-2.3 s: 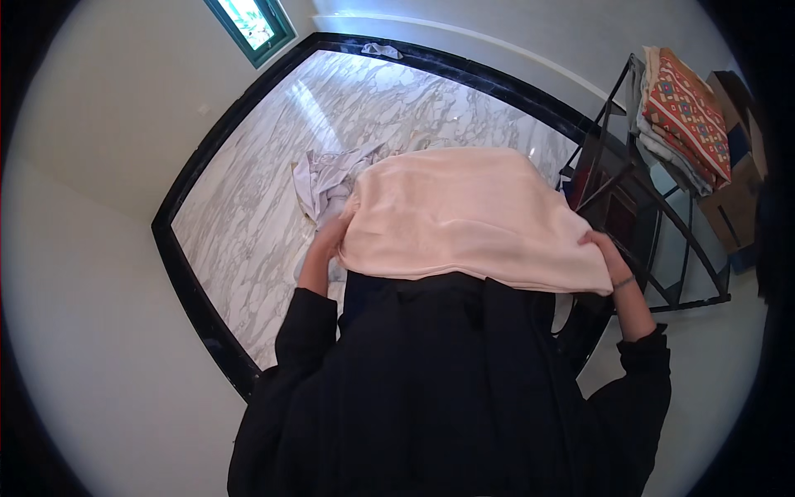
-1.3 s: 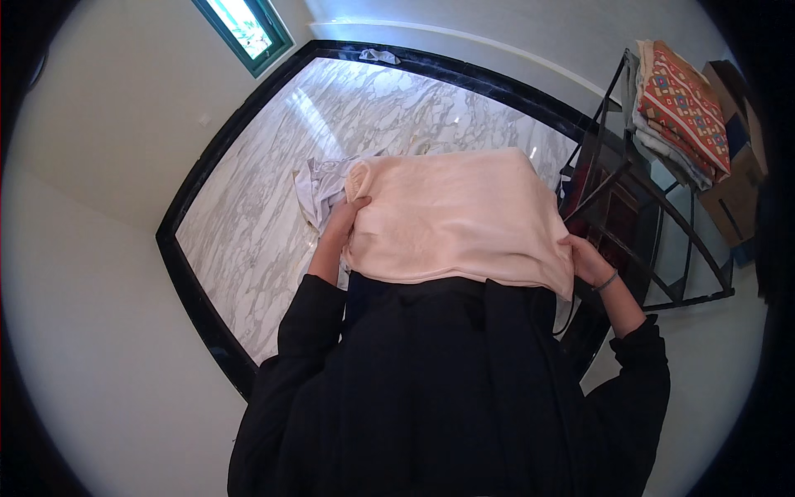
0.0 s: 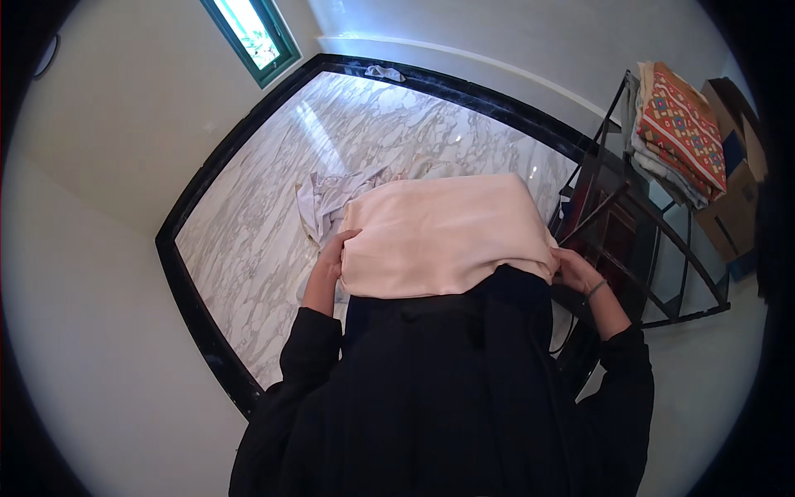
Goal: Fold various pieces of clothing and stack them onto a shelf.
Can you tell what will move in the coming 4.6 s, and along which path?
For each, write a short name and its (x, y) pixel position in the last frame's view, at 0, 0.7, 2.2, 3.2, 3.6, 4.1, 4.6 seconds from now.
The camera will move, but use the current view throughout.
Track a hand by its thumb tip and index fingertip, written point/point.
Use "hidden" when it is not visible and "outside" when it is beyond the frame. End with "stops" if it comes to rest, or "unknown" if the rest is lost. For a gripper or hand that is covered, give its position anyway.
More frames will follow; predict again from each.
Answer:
pale pink folded garment: (441, 234) (450, 237) (395, 238) (350, 159) (380, 235) (327, 148) (390, 243)
left hand: (358, 225)/(369, 227) (352, 236)/(361, 235) (323, 229)/(357, 241) (290, 169)/(304, 164) (324, 240)/(329, 246) (264, 206)/(271, 188) (329, 264)/(337, 261)
right hand: (553, 243)/(541, 247) (562, 250)/(554, 249) (336, 279)/(341, 266) (427, 121)/(422, 122) (436, 206)/(426, 204) (438, 151)/(422, 133) (445, 233)/(440, 230)

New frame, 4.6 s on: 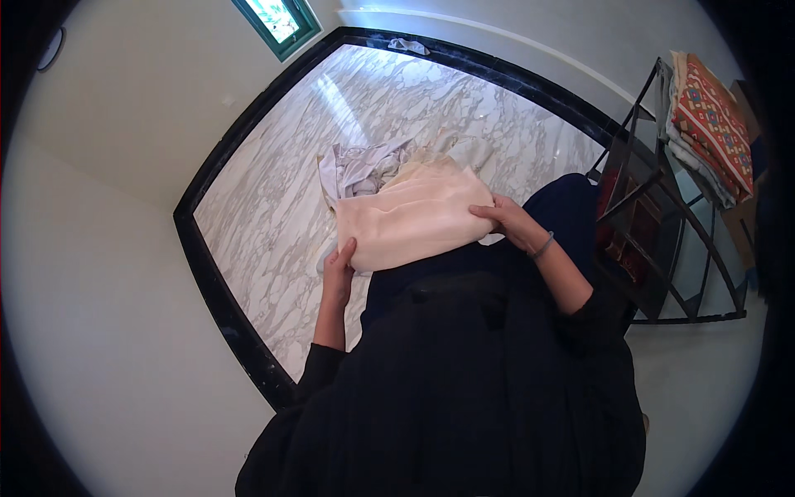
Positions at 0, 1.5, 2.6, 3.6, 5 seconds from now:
pale pink folded garment: (415, 217) (415, 224) (406, 221) (415, 213) (726, 98)
left hand: (351, 239)/(359, 236) (378, 293)/(378, 276) (340, 213)/(360, 215) (372, 236)/(376, 224) (562, 115)/(579, 122)
right hand: (473, 209)/(467, 206) (426, 292)/(392, 268) (452, 173)/(444, 173) (427, 194)/(432, 166) (732, 105)/(726, 101)

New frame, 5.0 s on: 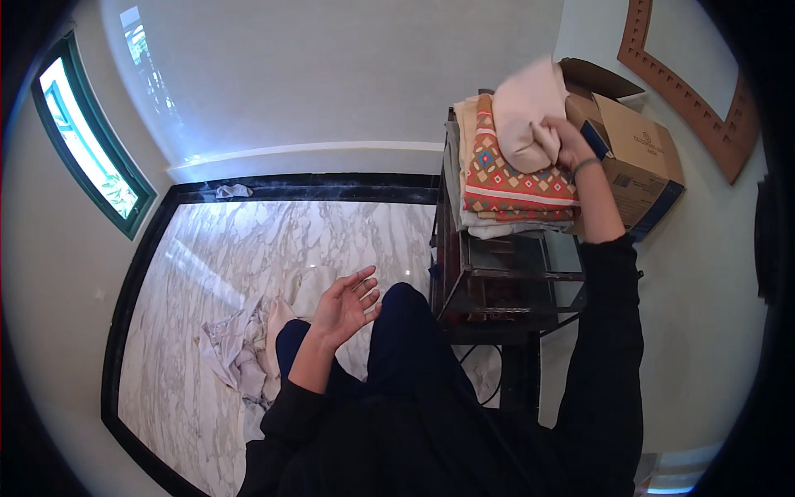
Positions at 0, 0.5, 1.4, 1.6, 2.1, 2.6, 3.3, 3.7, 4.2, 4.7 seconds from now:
pale pink folded garment: (529, 112) (537, 143) (538, 160) (544, 173) (537, 160) (528, 150) (530, 144) (524, 155) (531, 154) (531, 154)
left hand: (352, 271)/(373, 265) (492, 117)/(483, 118) (541, 135)/(534, 123) (545, 138)/(537, 126) (561, 150)/(544, 129) (565, 208)/(564, 182) (557, 192)/(552, 183) (517, 232)/(535, 222) (282, 360)/(284, 359) (293, 347)/(292, 340)
right hand: (539, 115)/(531, 114) (549, 150)/(563, 125) (518, 199)/(511, 170) (553, 196)/(543, 176) (571, 152)/(571, 131) (516, 107)/(527, 96) (518, 124)/(518, 103) (514, 117)/(517, 96) (370, 317)/(373, 303) (352, 299)/(352, 295)

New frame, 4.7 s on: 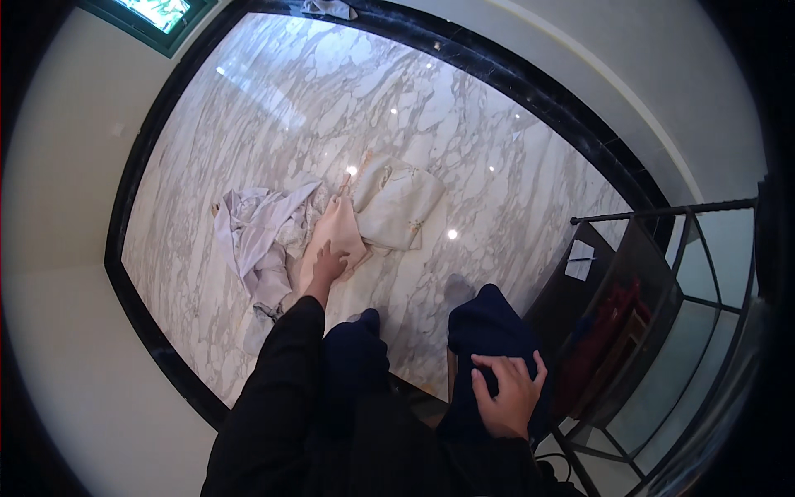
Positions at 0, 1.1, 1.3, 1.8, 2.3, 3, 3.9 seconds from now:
peach garment with straps: (334, 241) (375, 338) (425, 418) (407, 465) (379, 491) outside outside
left hand: (345, 262)/(348, 250) (331, 352)/(358, 338) (395, 465)/(412, 452) outside/(284, 480) outside outside unknown
right hand: (480, 371)/(483, 359) (487, 361)/(491, 339) (458, 370)/(435, 361) outside outside outside outside

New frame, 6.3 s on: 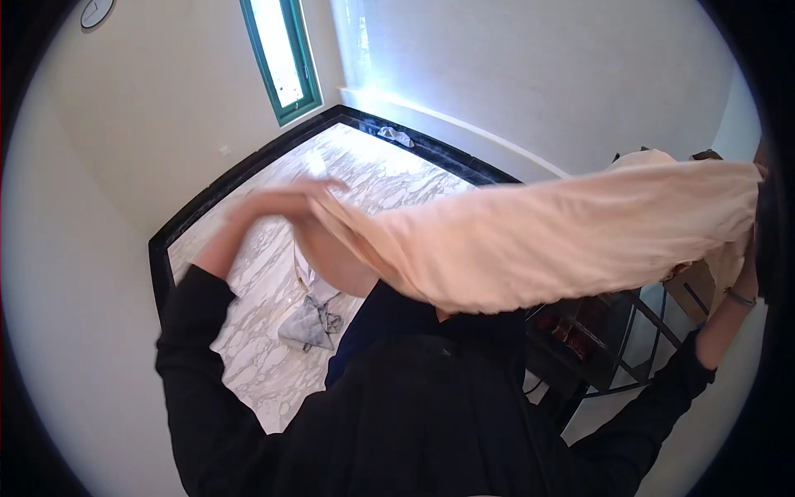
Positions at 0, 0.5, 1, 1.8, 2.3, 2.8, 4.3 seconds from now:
peach garment with straps: (522, 246) (540, 277) (489, 130) (410, 151) (391, 176) (300, 226) (336, 389)
left hand: (327, 213)/(338, 193) (406, 181)/(397, 178) (228, 17)/(222, 22) (215, 46)/(200, 49) (113, 100)/(108, 98) (159, 69)/(163, 57) (98, 319)/(96, 287)

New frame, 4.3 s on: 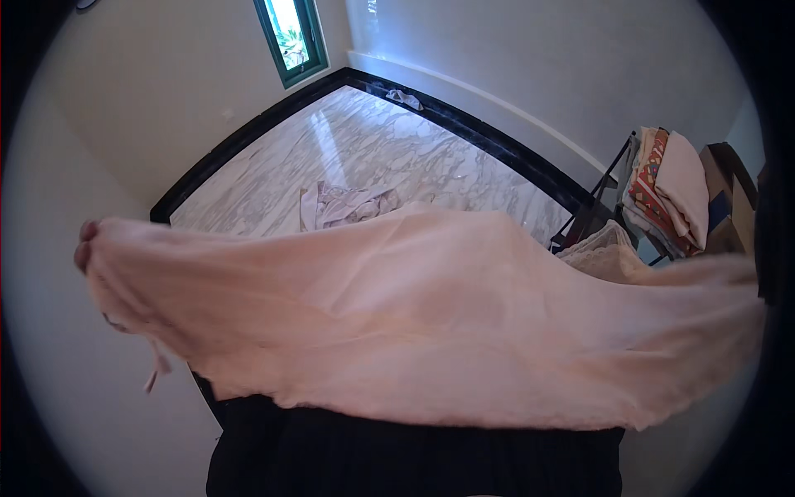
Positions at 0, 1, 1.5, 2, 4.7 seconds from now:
peach garment with straps: (429, 323) (429, 301) (424, 306) (424, 299) hidden
left hand: (96, 281)/(95, 245) (403, 273)/(390, 247) (375, 246)/(381, 241) (407, 256)/(395, 240) unknown
right hand: (747, 292)/(750, 268) (450, 303)/(462, 276) (440, 269)/(438, 265) (468, 244)/(467, 245) unknown

